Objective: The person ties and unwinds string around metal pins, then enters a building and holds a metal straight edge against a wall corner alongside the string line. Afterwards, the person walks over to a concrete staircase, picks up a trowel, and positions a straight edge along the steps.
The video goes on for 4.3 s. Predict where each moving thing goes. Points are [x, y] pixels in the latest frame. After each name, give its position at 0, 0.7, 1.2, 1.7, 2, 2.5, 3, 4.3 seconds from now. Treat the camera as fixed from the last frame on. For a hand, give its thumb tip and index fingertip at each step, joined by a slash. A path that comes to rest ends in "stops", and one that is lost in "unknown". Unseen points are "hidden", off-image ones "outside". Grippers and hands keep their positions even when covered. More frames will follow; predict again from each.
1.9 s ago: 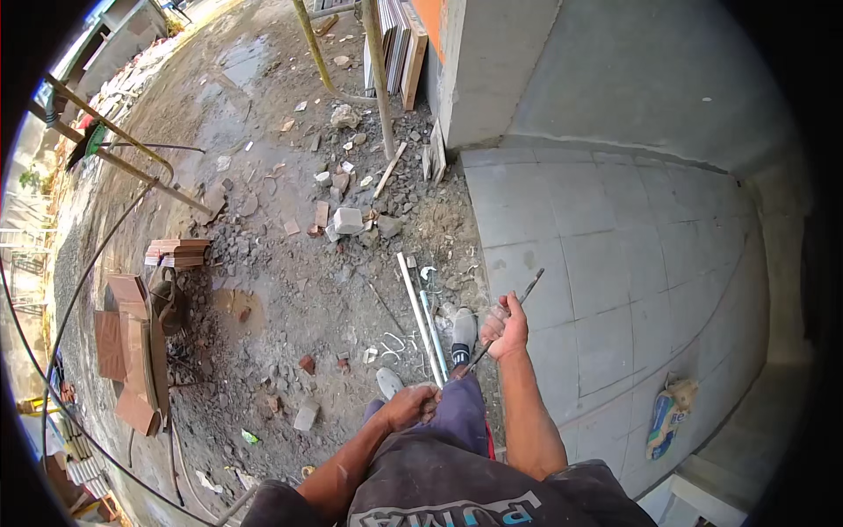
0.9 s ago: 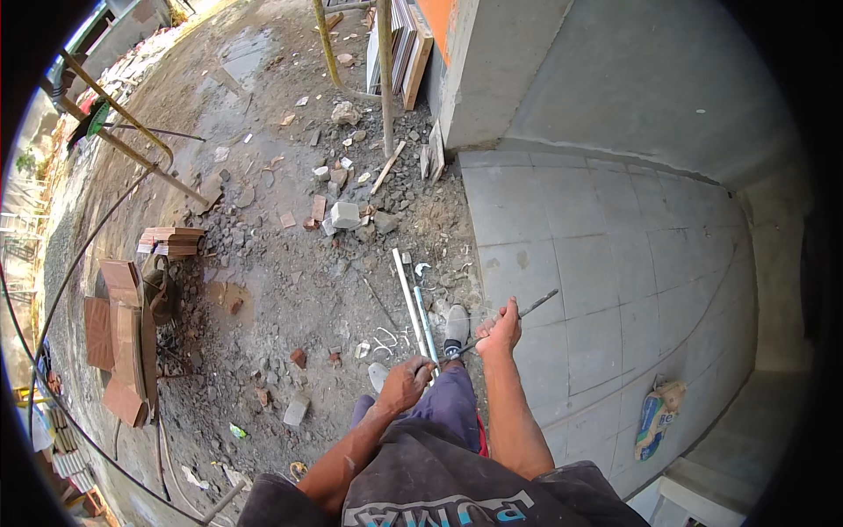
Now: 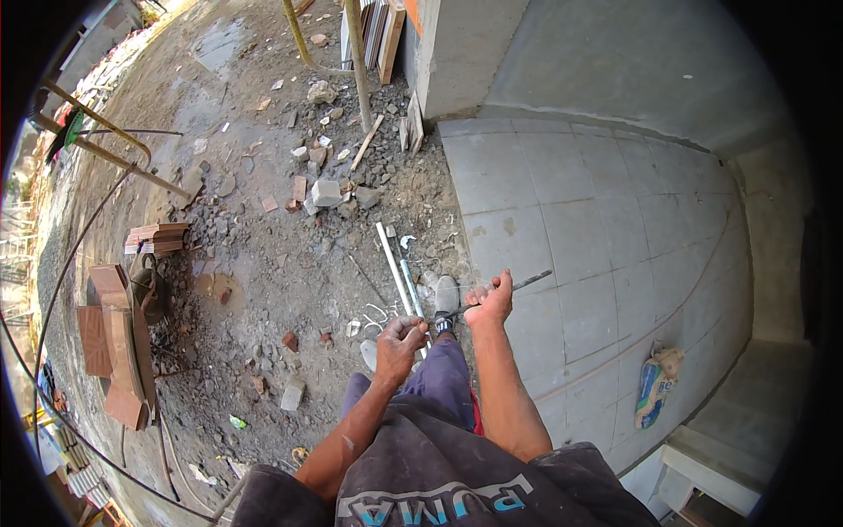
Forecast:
dark metal pin with flattened tip: [487, 299] [474, 311] [565, 345] [625, 462] outside outside outside outside
thin white string line: [440, 318] [454, 287] [519, 309] [563, 379] [508, 425] [414, 473] [366, 513] outside
left hand: [423, 324]/[421, 322] [411, 359]/[409, 371] [250, 379]/[265, 387] [292, 368]/[287, 366] [454, 379]/[458, 353] [342, 413]/[335, 416] [299, 487]/[301, 494] outside
right hand: [509, 269]/[497, 281] [497, 275]/[484, 293] [558, 322]/[553, 330] [632, 451]/[616, 449] outside/[549, 521] outside/[536, 526] outside/[445, 525] outside

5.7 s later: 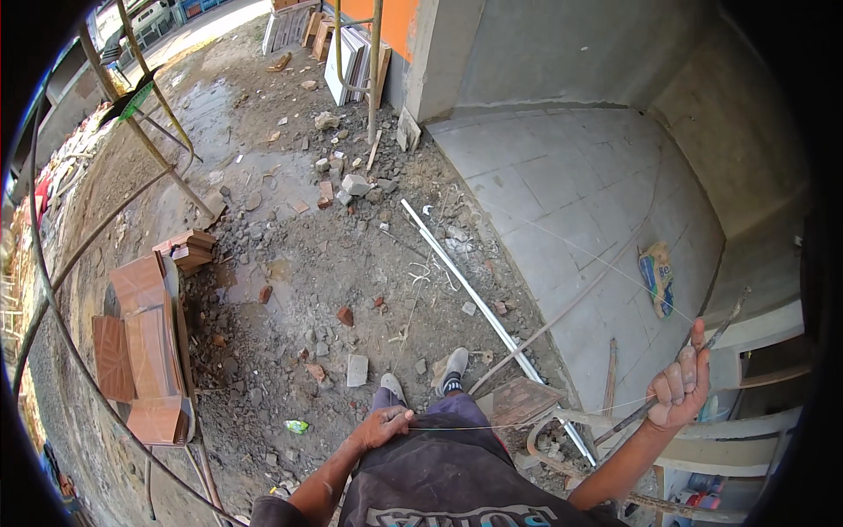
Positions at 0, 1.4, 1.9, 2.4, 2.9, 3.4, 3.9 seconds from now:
dark metal pin with flattened tip: [678, 378] [719, 232] [702, 251] [687, 266] [675, 277] [655, 270] [499, 348]
thin white string line: [527, 426] [607, 177] [554, 239] [544, 233] [559, 238] [566, 238] [468, 353]
left hand: [410, 414]/[408, 423] [460, 353]/[450, 366] [458, 222]/[444, 224] [478, 239]/[480, 240] [443, 316]/[442, 322] [416, 437]/[414, 431] [426, 451]/[430, 446]
right hand: [706, 352]/[695, 318] [734, 201]/[720, 188] unknown

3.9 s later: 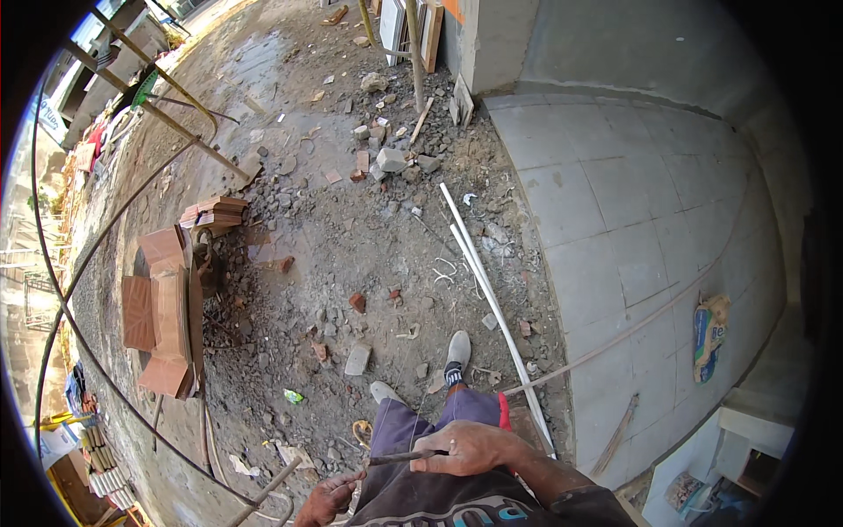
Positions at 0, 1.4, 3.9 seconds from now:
dark metal pin with flattened tip: [419, 455] [404, 298] hidden
thin white string line: [416, 422] [348, 389] outside
left hand: [351, 487]/[361, 481] [306, 456]/[320, 457] [484, 436]/[488, 424]
right hand: [419, 467]/[420, 463] [406, 268]/[401, 275] unknown

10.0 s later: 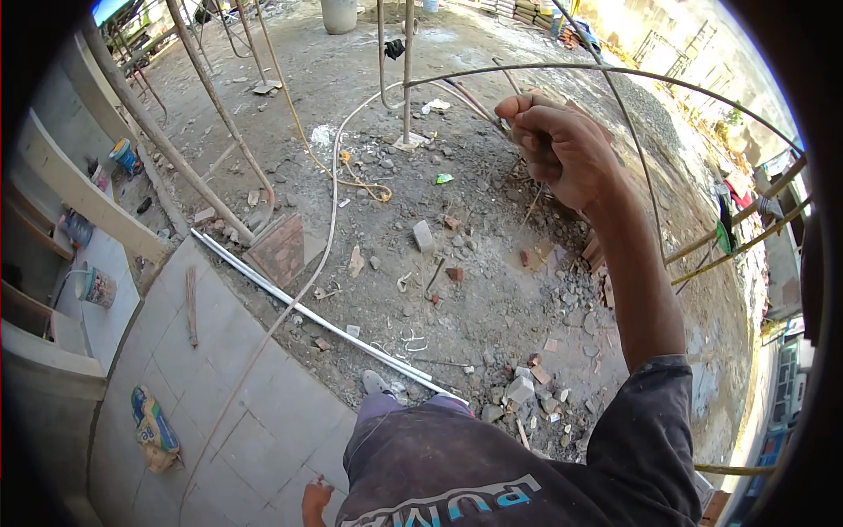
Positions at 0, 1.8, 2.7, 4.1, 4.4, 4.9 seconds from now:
dark metal pin with flattened tip: [320, 485] [370, 324] [290, 340] [334, 451] [327, 484] [288, 499]
thin white string line: [531, 211] [471, 191] [405, 275] [330, 429] [318, 438] [278, 467]
left hand: [328, 481]/[318, 474] [377, 323]/[377, 311] [305, 332]/[304, 323] [328, 425]/[341, 419] [301, 451]/[316, 436] [272, 485]/[281, 467]
right hand: [523, 114]/[503, 106] outside [571, 212]/[552, 187] [326, 428]/[329, 426] [338, 440]/[339, 441] [286, 465]/[288, 464]

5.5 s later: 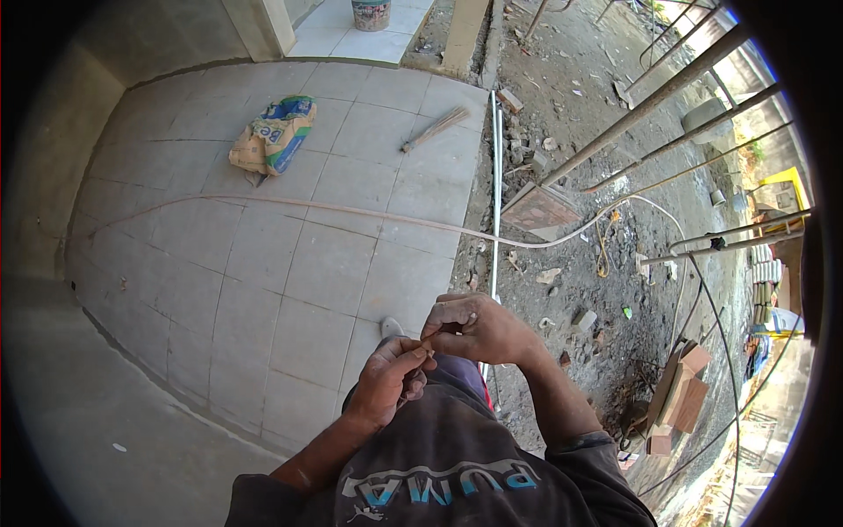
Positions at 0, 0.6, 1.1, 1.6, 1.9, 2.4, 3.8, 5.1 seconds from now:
dark metal pin with flattened tip: [410, 373] [380, 321] [436, 212] [445, 195] [437, 178] [408, 169] [417, 186] [406, 206]
thin white string line: [425, 345] [402, 290] [440, 198] [452, 174] [442, 159] [410, 155] [424, 167] [412, 186]
left hand: [421, 352]/[423, 352] [381, 285]/[385, 290] [434, 189]/[432, 200] [442, 172]/[446, 180] [431, 156]/[438, 163] [400, 150]/[404, 157] [413, 157]/[419, 167] [404, 175]/[407, 184]
right hand: [436, 344]/[432, 338] [423, 297]/[416, 301] [444, 194]/[435, 198] [458, 165]/[449, 168] [449, 153]/[441, 155] [413, 149]/[414, 150] [427, 161]/[413, 155] [423, 177]/[422, 173]

